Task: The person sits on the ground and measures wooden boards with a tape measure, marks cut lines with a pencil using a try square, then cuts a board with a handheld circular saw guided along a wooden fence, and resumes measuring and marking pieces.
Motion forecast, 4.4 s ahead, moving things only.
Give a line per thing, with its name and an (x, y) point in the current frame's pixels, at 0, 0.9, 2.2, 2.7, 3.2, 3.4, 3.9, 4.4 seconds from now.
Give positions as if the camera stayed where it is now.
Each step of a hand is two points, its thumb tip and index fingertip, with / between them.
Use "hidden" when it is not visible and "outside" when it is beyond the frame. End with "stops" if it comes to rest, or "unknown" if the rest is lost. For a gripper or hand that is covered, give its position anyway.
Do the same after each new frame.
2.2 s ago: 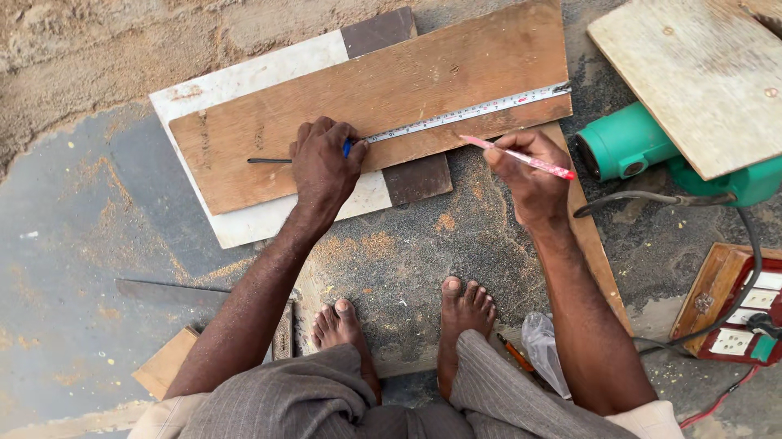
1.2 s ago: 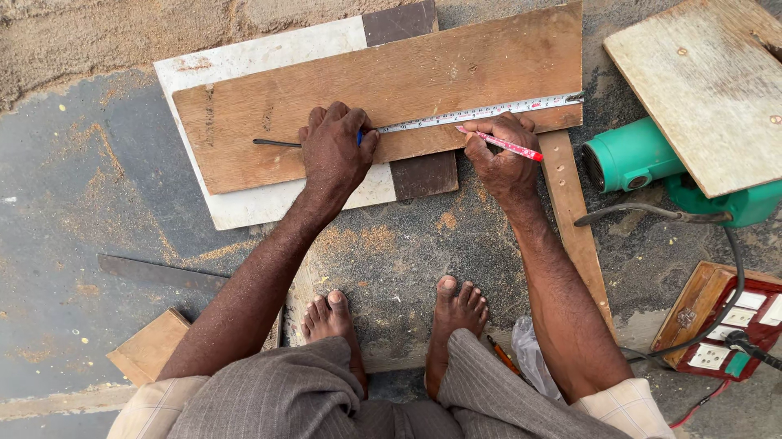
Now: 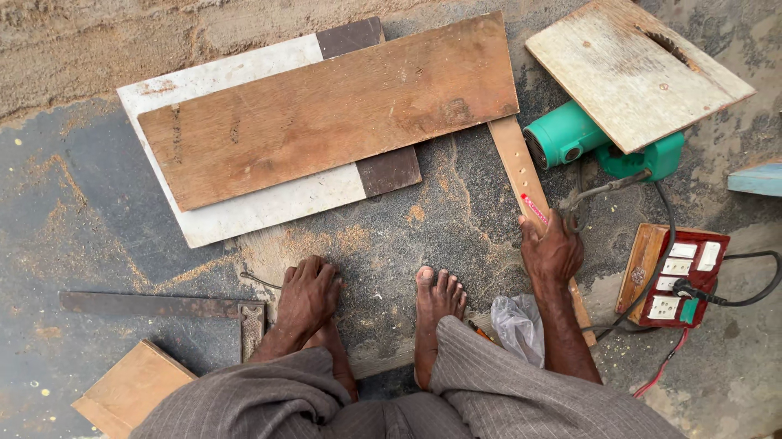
red and white pencil: (536, 211) hidden (460, 264) stops
metal try square: (202, 309) (193, 285) (385, 95) (387, 89) stops
green circular saw with wooden base: (623, 112) (623, 112) (623, 112) (623, 112) (623, 82) (563, 125) (499, 155) (495, 151)
left hand: (342, 283)/(336, 270) (283, 324)/(247, 311) (359, 206)/(391, 151) (360, 207)/(392, 151) (364, 199)/(397, 145) stops
right hand: (521, 222)/(552, 210) (428, 246)/(422, 237) (415, 170)/(413, 152) (664, 193)/(661, 193) (704, 111)/(685, 92) (627, 143)/(656, 103) (519, 190)/(547, 145) (514, 182)/(539, 140)

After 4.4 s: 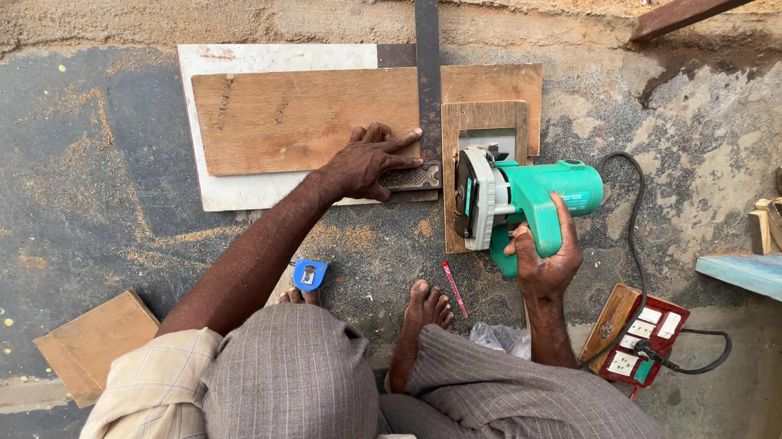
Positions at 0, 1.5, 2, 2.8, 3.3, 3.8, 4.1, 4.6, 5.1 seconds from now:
metal try square: (429, 112) (430, 100) (431, 105) (184, 196) (185, 221) (171, 224) stops
green circular saw with wooden base: (513, 195) (510, 78) (551, 81) (621, 214) stops
brown plywood board with writing: (364, 119) (364, 119) (364, 119) (364, 119) (364, 119) (364, 119) (364, 119) (364, 119) (334, 112)
small square plywood piece: hidden hidden (484, 105) (484, 105) (484, 105) (351, 139) (125, 281) (103, 338) (103, 338)
left hand: (377, 208)/(420, 166) (387, 198)/(425, 158) (386, 196)/(422, 155) (239, 260)/(213, 225) (255, 272)/(232, 250) (300, 225)/(298, 190) (105, 319)/(86, 306) (99, 315)/(87, 306) (240, 159)/(206, 133)
right hand: (521, 227)/(550, 194) (529, 91)/(554, 50) (590, 86)/(624, 53) (631, 243)/(616, 229) (500, 139)/(485, 147) (376, 189)/(377, 190) (322, 235)/(326, 228) (469, 153)/(476, 136) (460, 140)/(468, 123)

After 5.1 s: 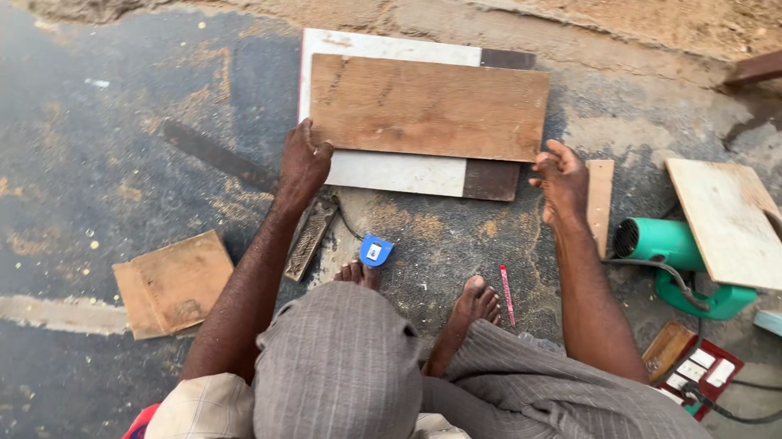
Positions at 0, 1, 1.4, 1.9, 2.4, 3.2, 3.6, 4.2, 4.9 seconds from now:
blue tape measure: (375, 251) (395, 248) (442, 233) (353, 147) (357, 140) (358, 138) (359, 138) (362, 135) (390, 272)
red and white pencil: (507, 295) (515, 282) (493, 246) (586, 173) (546, 187) (513, 174) (512, 174) (556, 194) (595, 201)
brown plywood board with writing: (428, 109) (466, 120) (466, 120) (466, 120) (466, 120) (466, 120) (466, 120) (466, 120) (489, 125)
left hand: (331, 138)/(306, 109) (397, 262)/(406, 224) (431, 244)/(451, 193) (360, 153)/(355, 142) (360, 149)/(356, 143) (365, 148)/(358, 139) (366, 147)/(359, 138) (368, 145)/(360, 136) (395, 287)/(394, 269)
right hand: (540, 156)/(549, 141) (498, 292)/(500, 293) (463, 245)/(468, 238) (554, 166)/(560, 164) (515, 176)/(517, 175) (480, 165)/(481, 161) (479, 165)/(482, 161) (544, 175)/(525, 180) (586, 172)/(581, 178)

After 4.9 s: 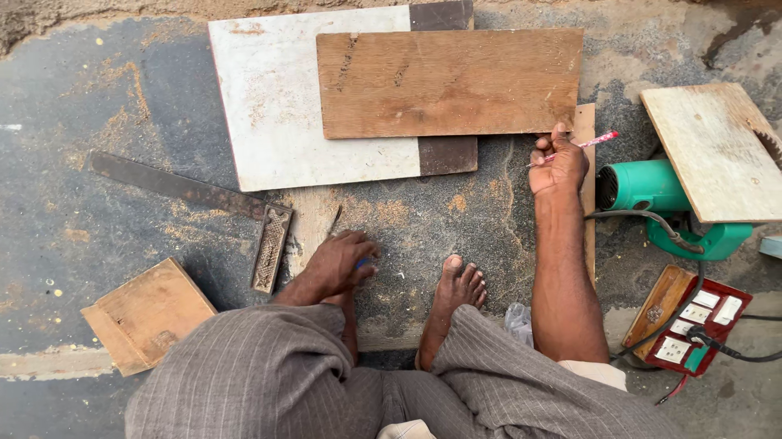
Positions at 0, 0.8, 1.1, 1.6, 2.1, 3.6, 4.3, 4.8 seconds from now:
blue tape measure: (363, 262) (350, 253) stops
red and white pencil: (574, 148) (495, 174) (462, 179) (479, 149) (482, 151) (458, 235) stops
metal try square: (224, 199) (247, 181) (423, 101) (459, 85) (462, 84) (466, 77) (463, 73) (466, 60)
green circular saw with wooden base: (696, 183) (696, 183) (696, 183) (696, 183) (696, 183) (708, 144) (553, 172) (557, 138)
left hand: (377, 273)/(375, 255) (304, 258)/(274, 231) (389, 208)/(411, 161) (397, 186)/(448, 146) (401, 193)/(451, 145) (409, 184)/(457, 137) (409, 176)/(457, 132) (414, 169)/(461, 128)
right hand: (562, 116)/(559, 123) (478, 179)/(469, 182) (437, 189)/(437, 177) (457, 165)/(462, 145) (459, 165)/(464, 146) (773, 204)/(780, 176) (557, 211)/(588, 176) (566, 173)/(593, 133)

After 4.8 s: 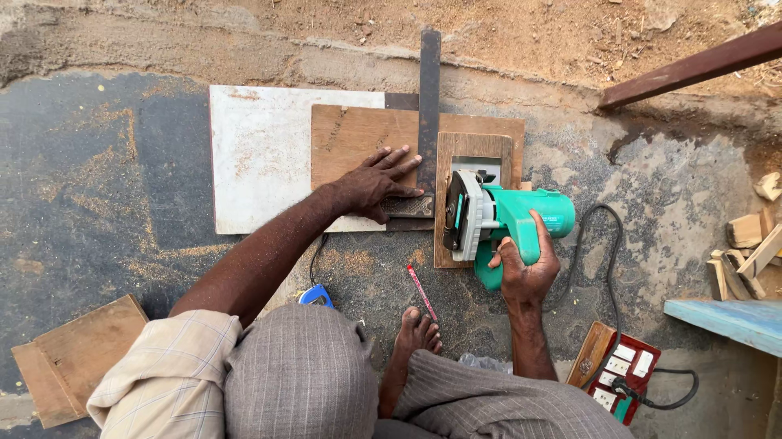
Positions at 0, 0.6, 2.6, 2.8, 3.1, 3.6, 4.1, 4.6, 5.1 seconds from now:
metal try square: (429, 144) (429, 147) (198, 165) (206, 175) (176, 186) (176, 175) (171, 191) stops
green circular saw with wooden base: (499, 213) (502, 172) hidden (556, 242) stops
small square plywood piece: hidden hidden (452, 155) (452, 155) (452, 155) (473, 138) (452, 141) (117, 312) (78, 341)
left hand: (381, 228)/(423, 196) (381, 224)/(423, 193) (266, 221)/(247, 183) (267, 240)/(249, 205) (224, 262)/(209, 227) (234, 227)/(209, 203) (306, 214)/(300, 189) (91, 321)/(81, 312) (182, 317)/(155, 302)
right hand: (508, 240)/(529, 209) (508, 191)/(530, 160) unknown

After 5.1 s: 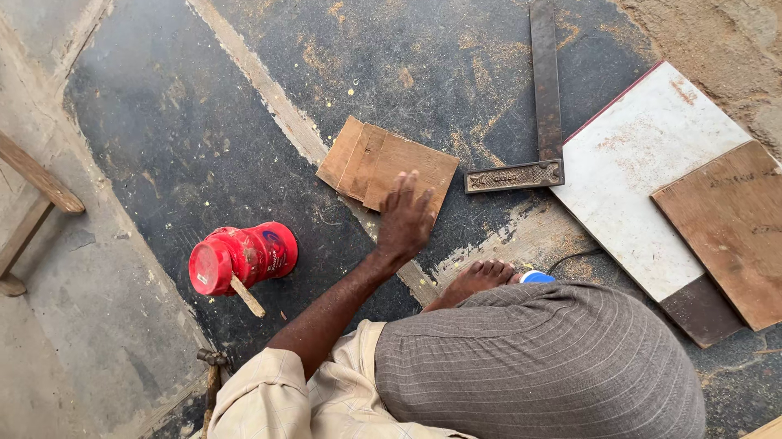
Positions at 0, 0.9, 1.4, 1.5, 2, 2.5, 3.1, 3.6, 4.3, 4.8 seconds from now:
blue tape measure: (536, 278) (520, 295) (614, 313) (610, 256) (614, 230) (617, 234) (618, 234) (622, 234) (559, 321) (562, 336)
red and white pencil: (646, 400) (646, 400) (646, 400) (646, 400) (646, 400) (705, 378) (693, 364) (717, 368) (724, 388) (725, 385)
brown plywood board with writing: (737, 232) (711, 277) (719, 282) (719, 282) (719, 282) (719, 282) (719, 282) (719, 282) (690, 260) (689, 258)
small square plywood piece: (411, 178) (428, 203) stops
left hand: (430, 213)/(429, 188) (510, 313)/(529, 290) (602, 316)/(659, 285) (610, 266)/(616, 248) (612, 239)/(606, 229) (611, 237)/(604, 229) (609, 236)/(607, 228) (611, 232)/(608, 227) (580, 308)/(565, 309) (581, 320)/(566, 318)
right hand: (570, 265)/(575, 255) (730, 365)/(755, 357) (643, 356)/(655, 353) (723, 381)/(741, 387) (600, 383)/(600, 410) (663, 356)/(659, 341) (647, 330)/(648, 318) (684, 327)/(685, 316) (689, 343)/(703, 347) (688, 339)/(700, 343)

